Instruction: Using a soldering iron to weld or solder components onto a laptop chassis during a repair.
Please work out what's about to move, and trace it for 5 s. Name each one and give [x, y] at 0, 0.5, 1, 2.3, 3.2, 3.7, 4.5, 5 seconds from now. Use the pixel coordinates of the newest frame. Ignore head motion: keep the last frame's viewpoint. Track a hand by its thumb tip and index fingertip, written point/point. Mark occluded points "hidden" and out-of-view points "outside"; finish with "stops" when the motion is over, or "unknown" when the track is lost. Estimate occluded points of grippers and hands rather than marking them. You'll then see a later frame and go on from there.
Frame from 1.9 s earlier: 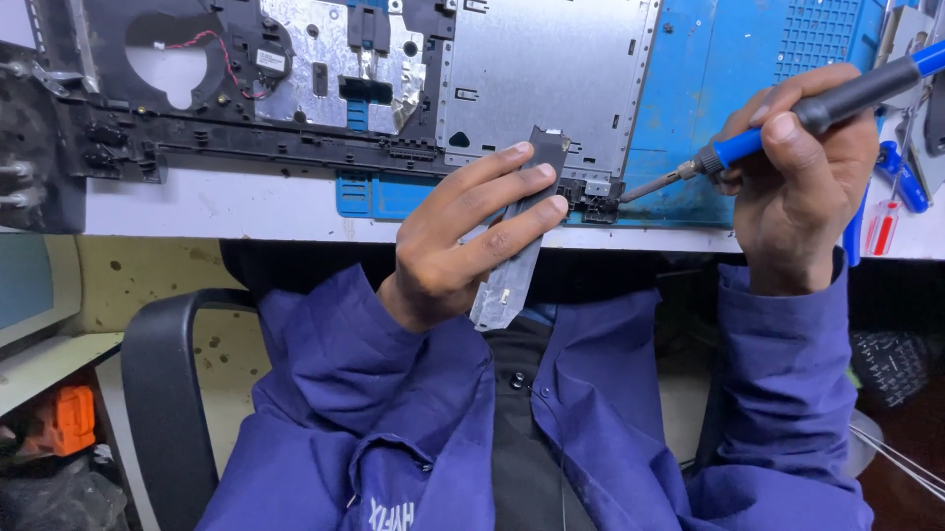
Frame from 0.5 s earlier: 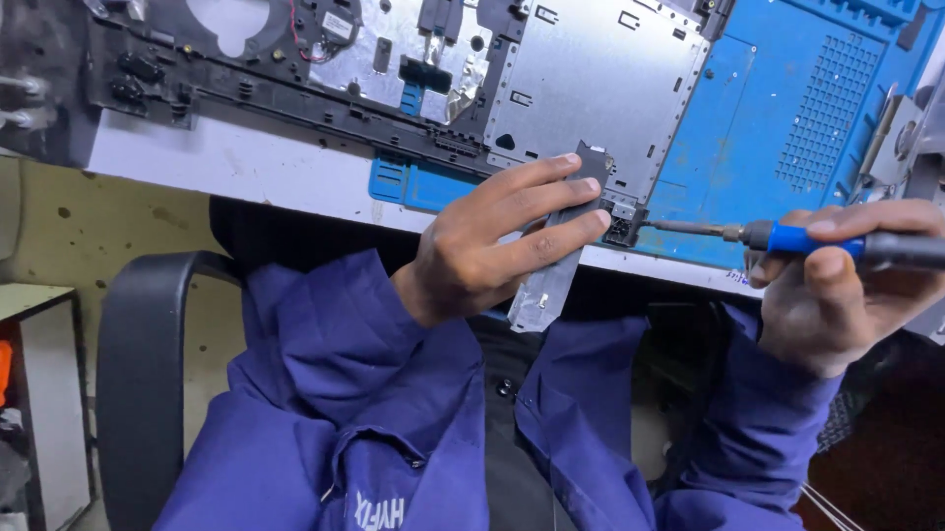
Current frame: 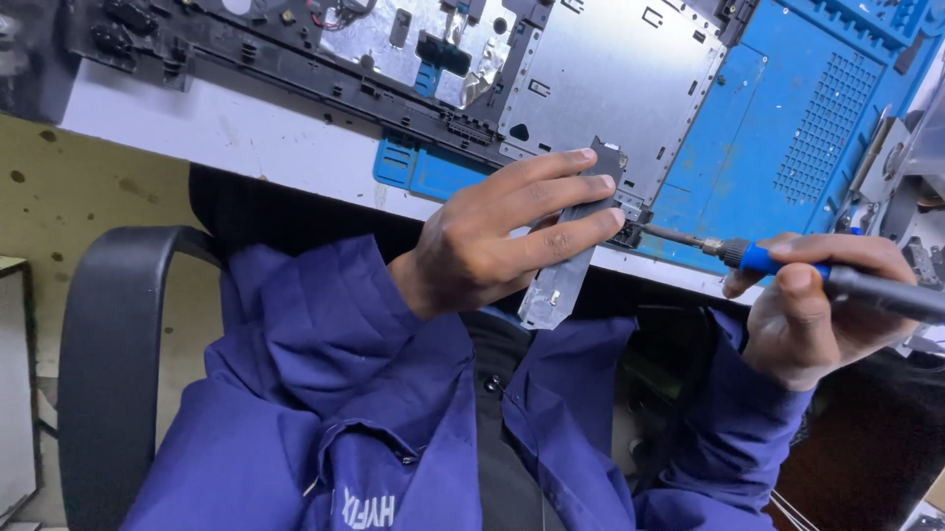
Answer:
blue and black soldering iron: [812, 273] [803, 271] [803, 274] [840, 268] [816, 202] [786, 213] [792, 210] [819, 209]
flat black plastic strip: [573, 237] [573, 238] [572, 236] [576, 236] [609, 318] [597, 288] [608, 290] [618, 341]
left hand: [560, 226]/[612, 219] [563, 226]/[614, 218] [569, 226]/[613, 216] [574, 228]/[618, 217] [624, 312]/[628, 295] [607, 291]/[587, 287] [611, 289]/[589, 286] [615, 328]/[583, 324]
right hand: [791, 263]/[797, 262] [778, 262]/[783, 257] [779, 267]/[781, 260] [857, 261]/[842, 258] [799, 199]/[751, 198] [773, 191]/[759, 177] [765, 195]/[754, 183] [798, 197]/[767, 188]

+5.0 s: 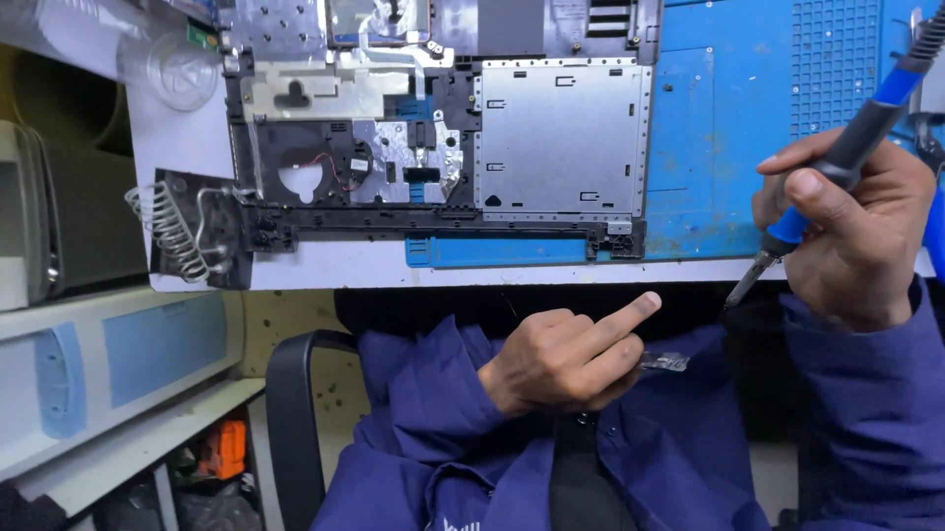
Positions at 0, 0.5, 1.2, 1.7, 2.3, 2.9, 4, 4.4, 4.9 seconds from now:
blue and black soldering iron: [833, 171] [835, 171] [834, 169] [830, 180] [823, 169] [816, 174] [814, 166] [813, 165] [815, 158]
flat black plastic strip: [650, 360] [640, 333] [646, 342] [649, 347] [642, 355] [645, 360] [644, 365] [638, 365] [634, 356]
left hand: [637, 348]/[615, 350] [622, 321]/[594, 336] [630, 331]/[615, 331] [629, 340]/[624, 335] [634, 347]/[628, 333] [637, 348]/[629, 338] [633, 343]/[631, 340] [631, 361]/[647, 331] [620, 360]/[645, 329]
right hand: [792, 171]/[772, 169] [806, 164]/[784, 162] [802, 165]/[779, 165] [808, 175]/[788, 170] [796, 165]/[771, 165] [779, 174]/[788, 174] [782, 164]/[782, 171] [779, 168]/[786, 171] [776, 160]/[784, 173]

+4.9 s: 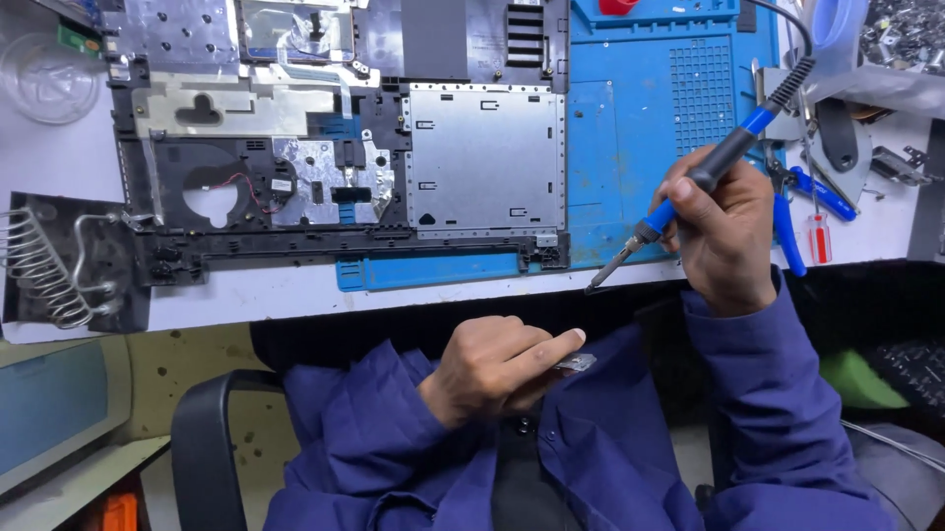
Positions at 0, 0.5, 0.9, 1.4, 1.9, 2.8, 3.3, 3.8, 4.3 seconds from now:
blue and black soldering iron: [700, 178] [697, 185] [696, 188] [706, 173] [712, 169] [702, 170] [705, 159] [688, 155] [685, 156]
flat black plastic strip: [571, 361] [560, 341] [494, 318] [441, 257] [457, 239] [470, 233] [486, 207] [492, 223] [491, 222]
left hand: [560, 367]/[579, 335] [564, 352]/[569, 331] [501, 340]/[521, 302] [497, 280]/[432, 205] [514, 258]/[477, 217] [511, 246]/[498, 227] [521, 231]/[499, 198] [528, 244]/[503, 220] [525, 243]/[504, 219]
right hand: [671, 180]/[678, 191] [668, 184]/[679, 187] [675, 185]/[676, 186] [685, 169]/[683, 180] [703, 160]/[678, 167] [683, 170]/[679, 166] [689, 160]/[686, 156] [666, 148]/[676, 155] [663, 148]/[668, 158]

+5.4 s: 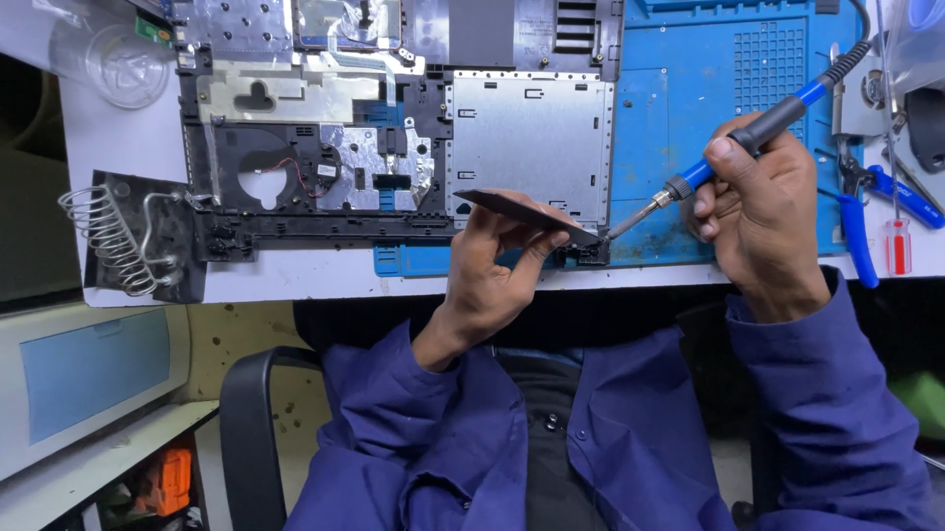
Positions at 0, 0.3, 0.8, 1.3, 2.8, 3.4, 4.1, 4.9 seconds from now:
blue and black soldering iron: [735, 149] [738, 145] [737, 147] [736, 145] [736, 148] [737, 151] [737, 148] [759, 150]
left hand: [562, 238]/[547, 215] [562, 236]/[544, 213] [561, 235]/[543, 214] [562, 238]/[546, 214] [562, 242]/[545, 222] [563, 241]/[549, 223] [563, 244]/[555, 233] [567, 246]/[548, 222]

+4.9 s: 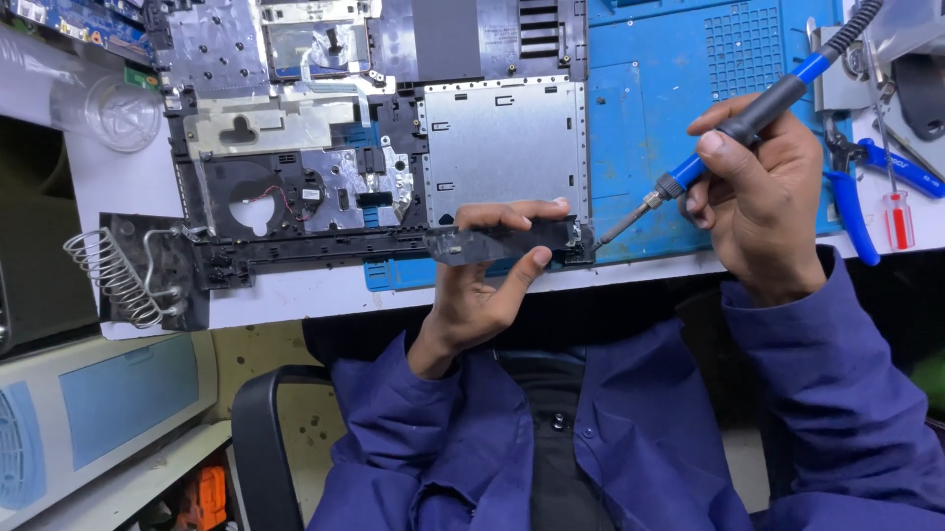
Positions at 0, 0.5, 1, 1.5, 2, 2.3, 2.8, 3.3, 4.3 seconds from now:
blue and black soldering iron: [731, 139] [734, 138] [729, 140] [725, 142] [720, 144] [720, 142] [729, 143] [724, 151] [713, 158]
left hand: [544, 251]/[522, 230] [543, 248]/[516, 225] [542, 251]/[517, 228] [543, 250]/[518, 227] [544, 252]/[517, 229] [544, 253]/[517, 230] [544, 253]/[516, 230] [556, 262]/[538, 234] [556, 261]/[541, 233]
right hand: [700, 133]/[699, 130] [707, 121]/[714, 134] [701, 128]/[708, 138] [698, 129]/[704, 140] [692, 132]/[701, 140] [692, 133]/[699, 138] [700, 131]/[710, 139] [694, 138]/[708, 145] [678, 149]/[698, 154]

